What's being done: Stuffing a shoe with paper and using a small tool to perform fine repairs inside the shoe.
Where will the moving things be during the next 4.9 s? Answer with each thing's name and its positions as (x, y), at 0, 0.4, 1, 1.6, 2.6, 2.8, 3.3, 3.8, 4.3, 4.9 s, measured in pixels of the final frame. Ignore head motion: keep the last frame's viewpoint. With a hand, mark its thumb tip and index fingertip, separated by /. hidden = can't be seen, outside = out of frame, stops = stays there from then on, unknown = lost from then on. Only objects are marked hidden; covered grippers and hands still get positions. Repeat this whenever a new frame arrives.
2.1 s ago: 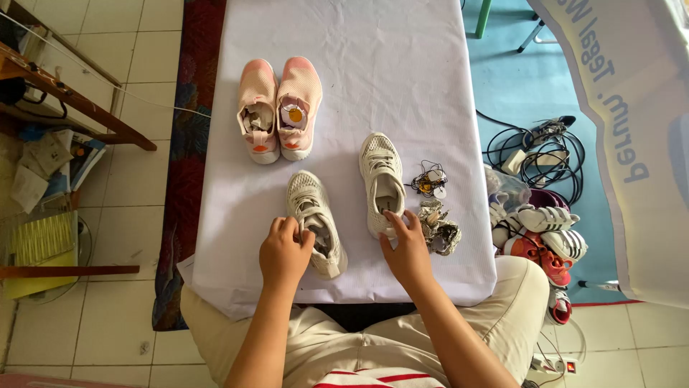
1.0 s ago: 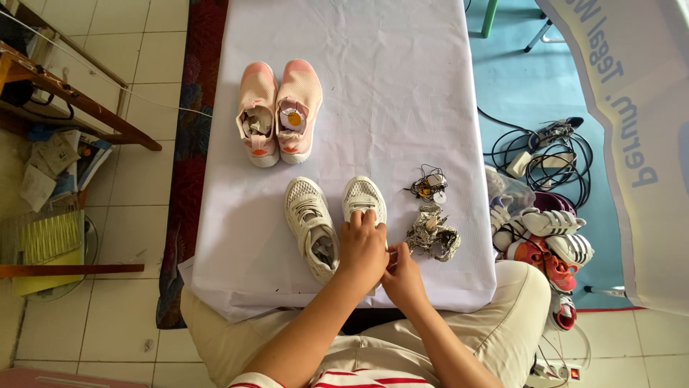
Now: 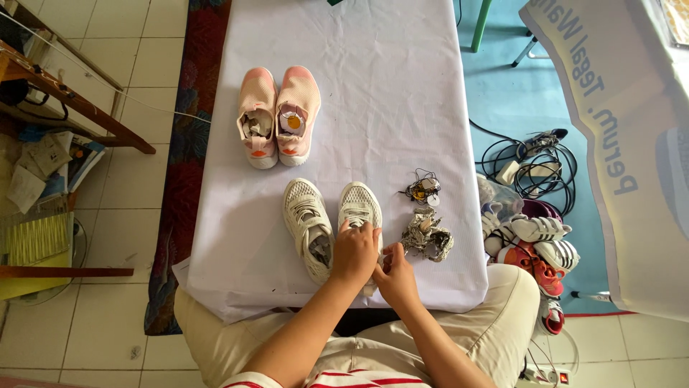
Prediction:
crumpled paper wad: (427, 236) (427, 236) (427, 236) (422, 229) (378, 245) (374, 245) (384, 253) (383, 260) (382, 249) (410, 242)
left hand: (385, 229)/(371, 238) (344, 204)/(343, 212) (318, 210)/(311, 209) (357, 230)/(357, 223) (367, 239)/(359, 215) (376, 241)/(367, 214) (383, 258)/(376, 232) (390, 271)/(384, 226) (384, 260)/(375, 220) (408, 270)/(388, 235)
right hand: (374, 265)/(384, 256) (377, 268)/(385, 257) (409, 236)/(436, 209) (432, 232)/(438, 218) (390, 250)/(400, 238) (382, 251)/(391, 244) (416, 233)/(412, 232) (426, 229)/(423, 232) (398, 244)/(396, 227) (417, 235)/(424, 238)

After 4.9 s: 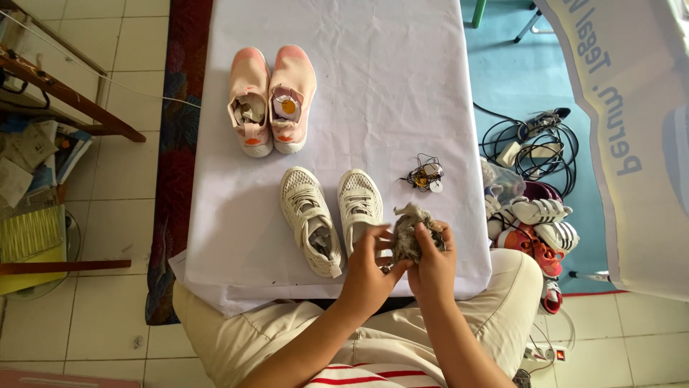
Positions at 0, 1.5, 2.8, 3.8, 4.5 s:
crumpled paper wad: (413, 234) (393, 243) (390, 242) (392, 243) (397, 242)
left hand: (411, 262)/(390, 226) (375, 236)/(374, 225) (363, 249)/(358, 232) (358, 218)/(358, 212) (358, 208)/(348, 204)
right hand: (420, 225)/(426, 228) (387, 247)/(389, 231) (369, 247)/(389, 234) (376, 249)/(391, 234) (379, 240)/(394, 228)

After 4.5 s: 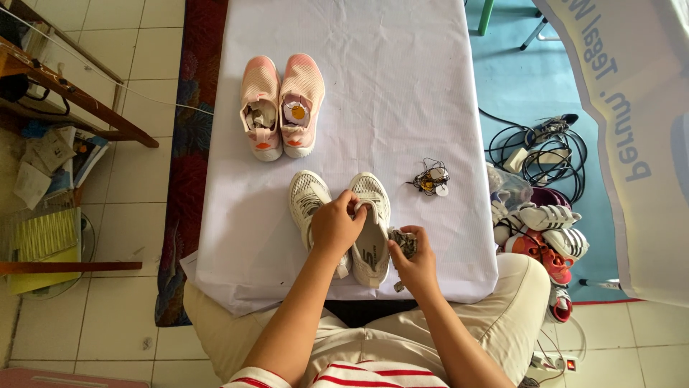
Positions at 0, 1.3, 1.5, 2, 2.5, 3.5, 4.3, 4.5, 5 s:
crumpled paper wad: (404, 245) (371, 239) (369, 235) (374, 241) (374, 239) (368, 231) stops
left hand: (365, 211)/(356, 207) (361, 234)/(353, 224) (357, 240)/(353, 232) (361, 237)/(361, 231) (373, 248)/(373, 248) (401, 246)/(376, 256) (403, 242)/(374, 244) (398, 245)/(375, 238) (394, 241)/(371, 254)
right hand: (386, 243)/(401, 232) (370, 258)/(377, 231) (367, 252)/(374, 227) (369, 258)/(380, 242) (375, 259)/(381, 257) (365, 288)/(371, 274) (364, 289)/(363, 269) (372, 283)/(375, 271) (362, 293)/(366, 262)

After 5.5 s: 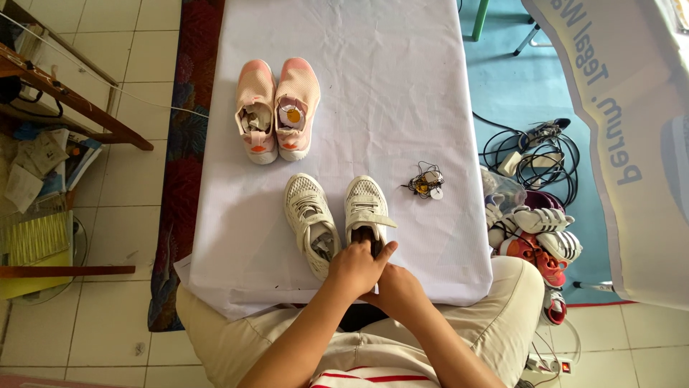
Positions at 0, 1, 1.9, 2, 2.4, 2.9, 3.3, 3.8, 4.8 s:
white mesh sneaker with strap: (366, 230) (368, 232) (366, 230) (366, 230) (369, 232) (384, 255) (382, 259) (388, 260) (393, 246)
crumpled paper wad: (365, 235) (370, 251) (370, 251) (370, 251) (371, 252) (371, 257) (373, 263) (377, 266) (382, 259)
left hand: (395, 244)/(367, 253) (362, 237)/(355, 223) (367, 240)/(355, 240) (364, 241)/(353, 240) (359, 246)/(354, 229) (368, 237)/(379, 220) (372, 249)/(371, 241) (387, 302)/(384, 236) (378, 276)/(372, 267)
right hand: (362, 294)/(373, 272) (382, 242)/(405, 211) (377, 240)/(374, 230) (377, 238)/(374, 227) (392, 215)/(386, 220) (411, 227)/(411, 221) (411, 226)/(415, 225) (403, 219)/(402, 213) (424, 222)/(426, 219)

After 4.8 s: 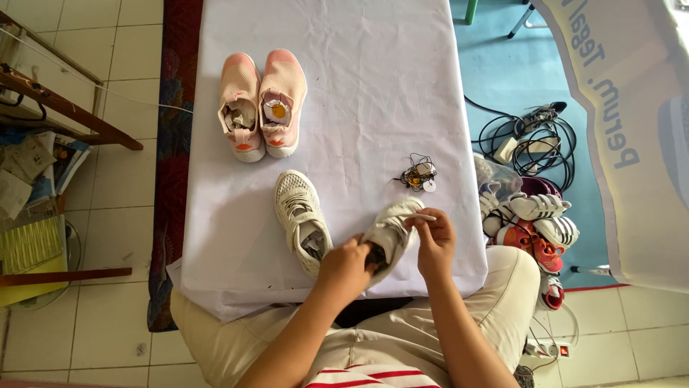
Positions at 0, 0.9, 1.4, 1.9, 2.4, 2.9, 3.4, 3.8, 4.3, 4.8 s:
left hand: (371, 272)/(365, 264) (371, 254)/(373, 250) (369, 256)/(369, 254) (370, 253)/(367, 252) (360, 257)/(361, 255) (368, 260)/(370, 257) (370, 261)/(366, 254) (362, 250)/(360, 237) (363, 248)/(364, 242) (364, 250)/(365, 244)
right hand: (416, 216)/(418, 213) (401, 217)/(400, 211) stops

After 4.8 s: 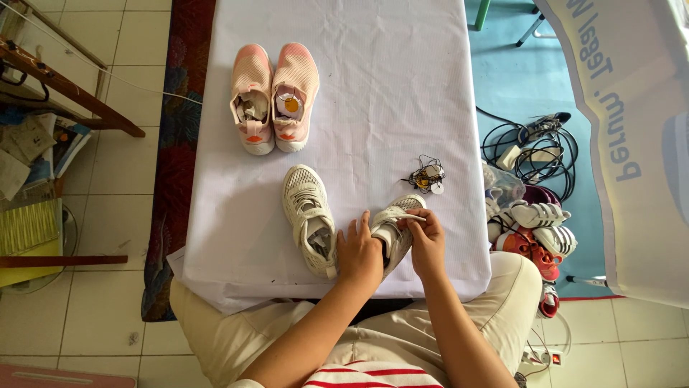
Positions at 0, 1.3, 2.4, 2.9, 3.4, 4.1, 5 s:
left hand: (370, 248)/(371, 243) (369, 253)/(369, 247) (379, 261)/(378, 254) (369, 257)/(371, 252) (369, 260)/(370, 246) (377, 266)/(374, 242) (371, 259)/(373, 252)

